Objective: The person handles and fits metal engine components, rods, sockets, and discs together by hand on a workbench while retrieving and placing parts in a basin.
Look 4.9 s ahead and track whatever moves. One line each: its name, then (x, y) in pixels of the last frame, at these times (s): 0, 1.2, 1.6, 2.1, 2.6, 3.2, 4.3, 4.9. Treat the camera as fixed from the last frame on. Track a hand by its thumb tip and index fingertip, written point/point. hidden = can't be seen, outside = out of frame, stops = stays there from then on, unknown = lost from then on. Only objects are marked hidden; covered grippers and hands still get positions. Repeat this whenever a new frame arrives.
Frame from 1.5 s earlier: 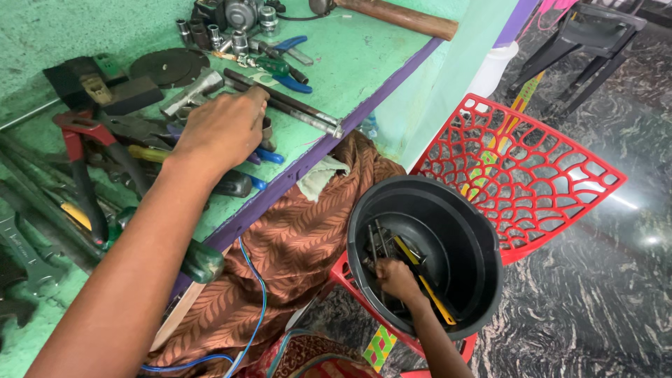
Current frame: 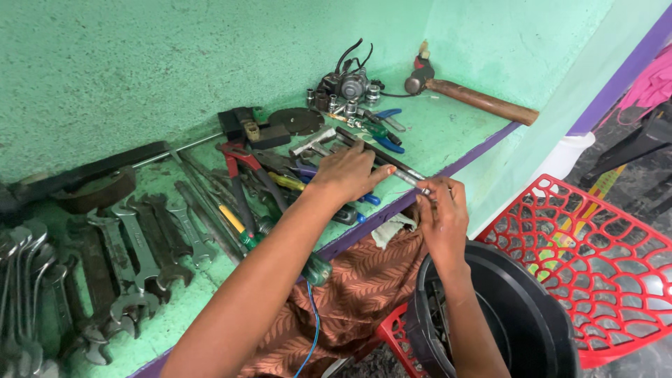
long steel rod: (388, 168) (439, 211) (477, 236) (480, 288) (445, 306) (443, 311) hidden hidden
long dark rod with silver end: (380, 153) (380, 153) (380, 153) (380, 153) (380, 153) (380, 153) (382, 151) (423, 189)
left hand: (395, 170)/(368, 160) (391, 166)/(366, 160) (391, 165)/(366, 159) (385, 166)/(364, 161) (383, 168)/(365, 162) (383, 171)/(369, 162) (386, 184)/(366, 162) (388, 184)/(368, 163)
right hand: (421, 197)/(422, 184) (477, 254)/(486, 271) (523, 287)/(538, 310) (489, 292)/(493, 288) (453, 314)/(455, 312) (444, 354)/(443, 338) (425, 182)/(432, 160) (452, 230)/(462, 225)

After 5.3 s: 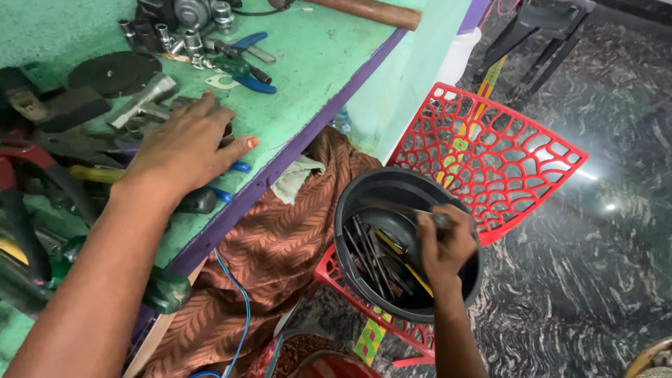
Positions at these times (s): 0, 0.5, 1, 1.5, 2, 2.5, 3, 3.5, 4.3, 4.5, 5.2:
long dark rod with silver end: (404, 211) (373, 250) (364, 245) hidden hidden hidden hidden hidden hidden hidden hidden
flat-handled socket wrench: hidden hidden hidden hidden (222, 147) (252, 145) (359, 145) (386, 213) (371, 244) (365, 245) (369, 260)
left hand: (254, 144)/(228, 110) (252, 143)/(225, 114) (253, 143)/(225, 112) (264, 140)/(232, 114) (207, 103)/(200, 94) (226, 133)/(213, 108) (235, 139)/(221, 118) (233, 142)/(218, 119) (225, 130)/(218, 122) (226, 128)/(219, 122) (208, 137)/(224, 120)
right hand: (422, 215)/(439, 213) (377, 247)/(382, 237) (362, 274)/(357, 264) (357, 223)/(358, 220) (250, 156)/(262, 124) (270, 143)/(273, 119) (403, 141)/(412, 119) (381, 218)/(386, 208) (368, 261)/(369, 256) (367, 264)/(369, 258) (367, 191)/(378, 192)

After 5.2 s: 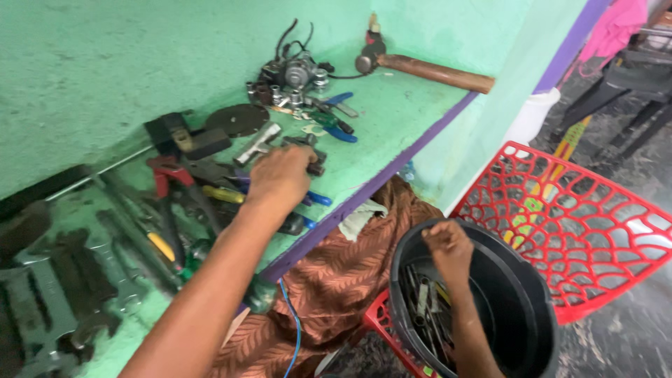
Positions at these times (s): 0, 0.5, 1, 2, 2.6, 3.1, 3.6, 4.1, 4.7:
silver tubular box spanner: (257, 144) (257, 144) (257, 144) (257, 144) (257, 144) (257, 144) (271, 139) (275, 141) (281, 143)
left hand: (300, 171)/(313, 159) (290, 174)/(300, 168) (280, 171)/(284, 169) (277, 173)/(280, 169) (291, 171)/(294, 161) (297, 171)/(298, 160) (280, 162)/(279, 146) (275, 162)/(271, 146) (280, 168)/(274, 153)
right hand: (424, 233)/(435, 234) (335, 143)/(342, 139) (319, 160)/(318, 151) (330, 156)/(328, 145) (333, 163)/(327, 149) (313, 171)/(320, 152) (310, 178)/(307, 159) (317, 181)/(324, 170) (308, 178)/(317, 159)

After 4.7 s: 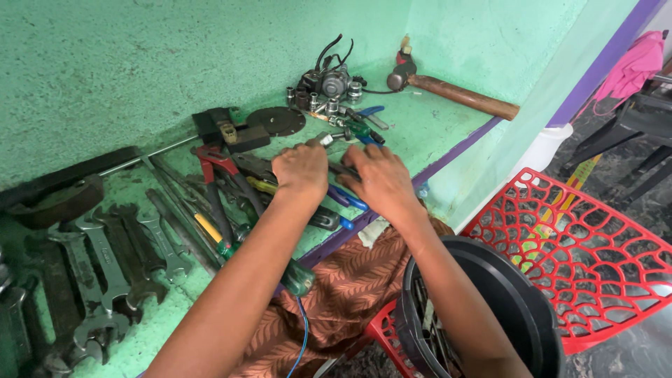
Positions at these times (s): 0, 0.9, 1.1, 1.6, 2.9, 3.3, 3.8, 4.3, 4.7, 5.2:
silver tubular box spanner: (318, 143) (350, 132) (354, 133) (391, 149) (456, 295) (448, 296) (440, 292) (434, 293) (434, 291) (437, 298)
dark T-shaped socket wrench: (340, 169) (359, 149) (363, 148) (411, 113) (441, 306) (441, 312) (443, 314) hidden hidden hidden
left hand: (313, 167)/(308, 153) (332, 143)/(335, 98) (336, 140)/(344, 98) (343, 152)/(363, 97) (352, 150)/(364, 136) (352, 151)/(362, 140) (356, 155)/(363, 143) (354, 154)/(361, 143) (354, 154)/(361, 143) (349, 159)/(350, 144)
right hand: (343, 178)/(354, 161) (355, 146)/(361, 140) (358, 146)/(367, 143) (395, 143)/(397, 136) (445, 302)/(455, 297) (442, 310)/(451, 301) (443, 317)/(445, 298) (434, 324)/(443, 303) (435, 320)/(443, 304) (443, 313)/(447, 297)

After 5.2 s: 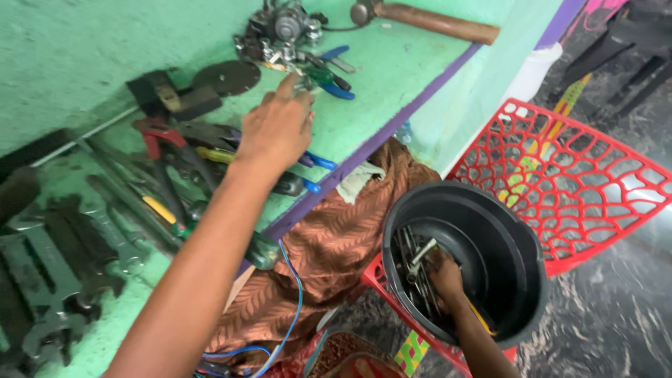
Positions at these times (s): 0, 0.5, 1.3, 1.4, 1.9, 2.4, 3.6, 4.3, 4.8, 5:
green-handled screwdriver: (311, 73) (311, 73) (311, 73) (296, 81) (292, 79) (292, 79) (303, 79) (291, 65) (294, 45) (281, 63)
short steel bolt: hidden (287, 95) (287, 95) (287, 95) (287, 95) (286, 98) (261, 68) (244, 64) (274, 78) (275, 79)
left hand: (309, 121)/(309, 104) (306, 132)/(291, 123) (296, 132)/(289, 132) (295, 130)/(288, 130) (291, 132)/(288, 129) (288, 121)/(279, 106) (290, 83)/(273, 88) (278, 72)/(261, 71) (305, 89)/(285, 95) (304, 90)/(289, 91)
right hand: (430, 265)/(434, 249) (439, 232)/(439, 224) (307, 88)/(296, 82) (310, 97)/(298, 81) (307, 110)/(292, 88) (305, 100)/(305, 89) (312, 109)/(311, 71) (308, 94)/(318, 75) (309, 81)/(313, 64) (299, 94)/(299, 79)

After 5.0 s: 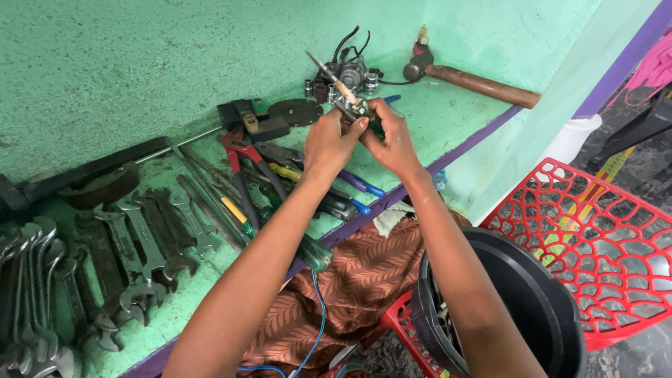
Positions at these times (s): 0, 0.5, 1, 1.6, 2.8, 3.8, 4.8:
green-handled screwdriver: (352, 99) (352, 99) (409, 100) (488, 283) hidden hidden hidden
short steel bolt: (345, 110) (345, 111) (390, 91) (472, 280) hidden hidden hidden
left hand: (366, 122)/(351, 122) (365, 123)/(348, 121) (371, 124)/(350, 109) (367, 133)/(356, 120) (360, 134)/(350, 121) stops
right hand: (361, 124)/(364, 112) (356, 129)/(364, 114) (385, 114)/(395, 111) (474, 288)/(471, 295) (441, 309)/(438, 310) (457, 227)/(455, 220) (381, 139)/(387, 113)

